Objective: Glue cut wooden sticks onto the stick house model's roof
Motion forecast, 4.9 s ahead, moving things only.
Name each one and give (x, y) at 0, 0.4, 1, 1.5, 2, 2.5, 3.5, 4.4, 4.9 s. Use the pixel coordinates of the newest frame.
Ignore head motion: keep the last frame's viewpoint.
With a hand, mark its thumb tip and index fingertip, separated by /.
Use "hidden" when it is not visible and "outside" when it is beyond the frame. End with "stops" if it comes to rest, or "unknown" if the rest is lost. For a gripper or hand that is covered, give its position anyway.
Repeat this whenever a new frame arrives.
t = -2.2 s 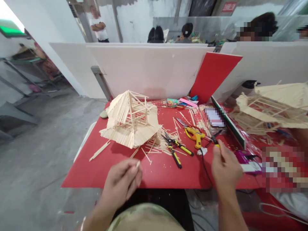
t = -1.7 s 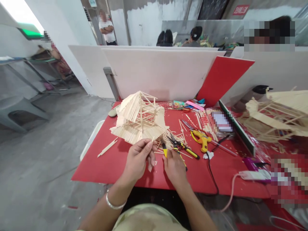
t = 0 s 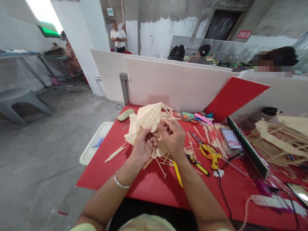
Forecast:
left hand: (152, 128)/(155, 133) (157, 129)/(156, 134) (156, 131)/(153, 135) (154, 129)/(155, 134) (158, 130)/(153, 134) (159, 131)/(155, 135) (155, 131)/(156, 133) (160, 130)/(156, 132) (158, 129)/(156, 132)

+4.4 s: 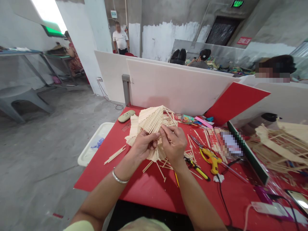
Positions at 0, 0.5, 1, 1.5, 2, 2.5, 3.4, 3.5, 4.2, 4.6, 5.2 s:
yellow hot glue gun: (213, 159) (213, 159) (213, 159) (213, 159) (213, 159) (213, 159) (214, 161) (213, 158) (196, 126) (195, 125) (191, 125)
right hand: (163, 132)/(161, 125) (163, 133)/(161, 125) (161, 135)/(160, 125) (160, 135)/(160, 126) (161, 135)/(160, 126) (191, 153)/(191, 146) (212, 166)/(218, 167) unknown

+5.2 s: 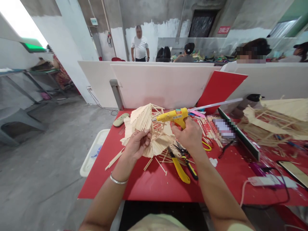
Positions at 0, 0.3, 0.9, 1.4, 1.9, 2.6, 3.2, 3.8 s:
right hand: (174, 124)/(179, 120) (174, 125)/(179, 121) (174, 126)/(178, 122) (175, 126)/(178, 122) (175, 126)/(179, 122) (176, 125)/(179, 121) (176, 124)/(178, 120) (176, 127)/(180, 126)

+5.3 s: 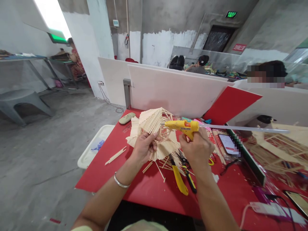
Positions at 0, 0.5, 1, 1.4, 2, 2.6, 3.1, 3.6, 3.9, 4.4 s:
yellow hot glue gun: (186, 127) (186, 129) (186, 129) (185, 129) (185, 129) (184, 130) (183, 133) (186, 136) (208, 151) (223, 179)
left hand: (158, 133)/(155, 137) (155, 132)/(155, 136) (158, 133)/(158, 137) (158, 132)/(158, 137) (158, 132)/(158, 137) (156, 132)/(157, 137) (154, 135)/(157, 139) (151, 139)/(154, 139) (160, 154)/(161, 154) (197, 182)/(193, 183)
right hand: (187, 134)/(190, 134) (186, 136)/(189, 136) (186, 137)/(189, 137) (187, 137)/(188, 136) (183, 136)/(186, 136) (175, 135)/(181, 137) (173, 137)/(180, 142) (177, 143)/(183, 145) (204, 160)/(205, 165) (223, 183)/(222, 188)

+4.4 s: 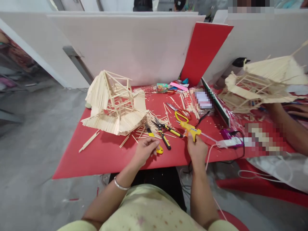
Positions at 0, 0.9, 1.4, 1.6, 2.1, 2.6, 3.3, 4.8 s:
thin wooden stick: hidden hidden hidden (146, 128) (151, 131) (147, 137) (142, 142) (102, 105)
left hand: (160, 141)/(159, 143) (139, 139)/(141, 139) (133, 139)/(135, 139) (137, 138)/(138, 139) (143, 136)/(149, 140) (147, 142)/(148, 144) (141, 139)/(148, 135) (103, 110)/(107, 113)
right hand: (190, 135)/(191, 139) (149, 133)/(150, 135) (142, 130)/(140, 131) (146, 129)/(144, 128) (152, 130)/(151, 128) (147, 137)/(145, 139) (156, 139)/(152, 136) (105, 103)/(105, 101)

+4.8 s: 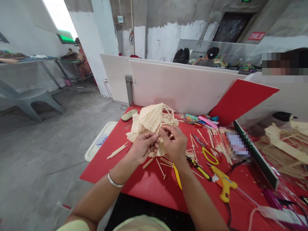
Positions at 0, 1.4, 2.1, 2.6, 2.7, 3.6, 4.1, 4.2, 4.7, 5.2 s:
thin wooden stick: (158, 130) (156, 131) (155, 140) (181, 164) (183, 163) (195, 159) (195, 161) (196, 162) (198, 168) (203, 172)
black and yellow snips: (196, 167) (196, 167) (196, 167) (196, 167) (193, 165) (205, 180) (203, 176) (203, 177) (204, 181) (206, 184)
left hand: (159, 136)/(157, 138) (155, 134)/(153, 135) (155, 147)/(154, 146) (181, 168)/(179, 168) (183, 167)/(180, 167) (194, 162)/(192, 164) (195, 164)/(196, 168) (197, 166)/(198, 170) (198, 171)/(194, 178) (202, 175)/(198, 179)
right hand: (162, 130)/(161, 128) (160, 130)/(160, 123) (181, 144)/(180, 138) (192, 179)/(200, 165) (191, 179)/(200, 164) (203, 194)/(207, 174) (201, 191)/(204, 171) (201, 192)/(203, 171) (202, 197)/(202, 174) (205, 200)/(202, 174)

